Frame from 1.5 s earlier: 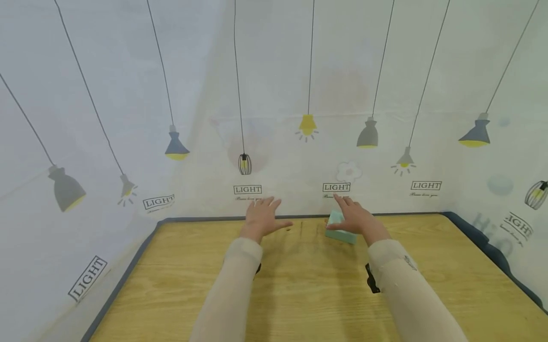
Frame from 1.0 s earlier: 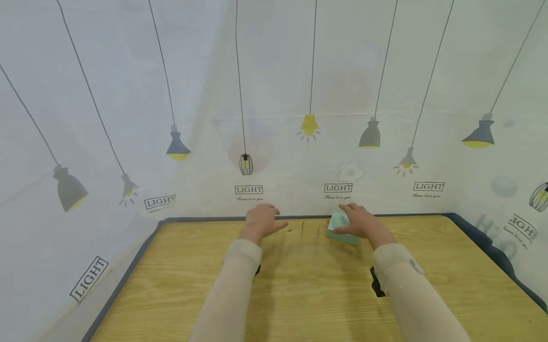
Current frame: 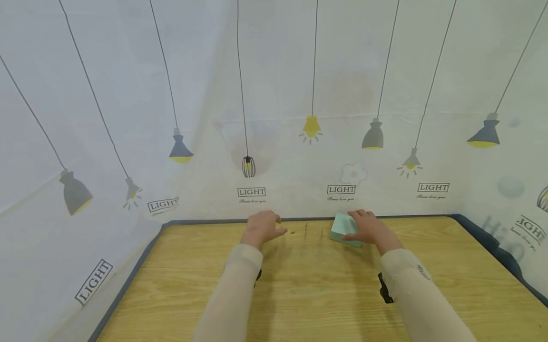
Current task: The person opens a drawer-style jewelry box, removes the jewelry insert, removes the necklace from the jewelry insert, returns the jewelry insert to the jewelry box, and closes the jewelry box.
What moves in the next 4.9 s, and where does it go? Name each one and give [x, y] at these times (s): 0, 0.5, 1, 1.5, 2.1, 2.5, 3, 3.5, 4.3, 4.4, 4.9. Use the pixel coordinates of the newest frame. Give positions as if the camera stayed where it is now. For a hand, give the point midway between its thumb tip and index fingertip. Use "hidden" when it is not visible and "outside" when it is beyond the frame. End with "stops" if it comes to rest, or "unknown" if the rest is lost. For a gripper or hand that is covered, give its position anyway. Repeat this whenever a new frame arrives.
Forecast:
mint green jewelry box sleeve: [345, 229] [345, 229] [345, 229] [345, 230] [342, 236] [338, 240] [335, 242] [333, 245] [328, 249] stops
left hand: [284, 224] [282, 226] [280, 228] [284, 223] [291, 226] [298, 226] [304, 231] [305, 236] [308, 245] stops

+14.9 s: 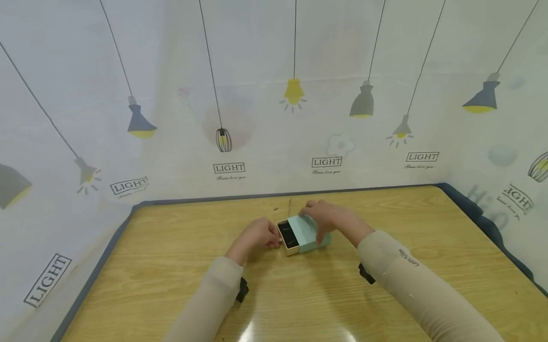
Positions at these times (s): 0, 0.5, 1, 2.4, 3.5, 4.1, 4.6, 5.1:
left hand: [280, 238] [278, 238] [277, 239] [274, 240] [270, 242] [267, 242] stops

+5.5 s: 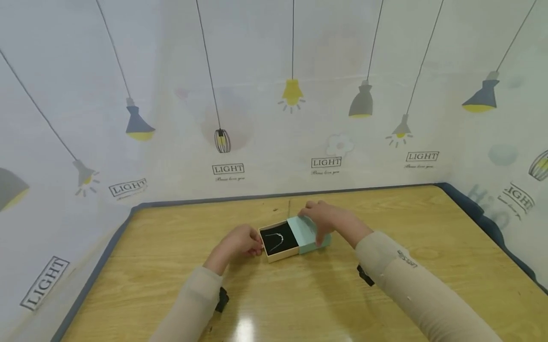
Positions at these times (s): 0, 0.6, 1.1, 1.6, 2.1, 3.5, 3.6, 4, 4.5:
left hand: [262, 244] [261, 244] [260, 241] [259, 235] [260, 228] [280, 231] stops

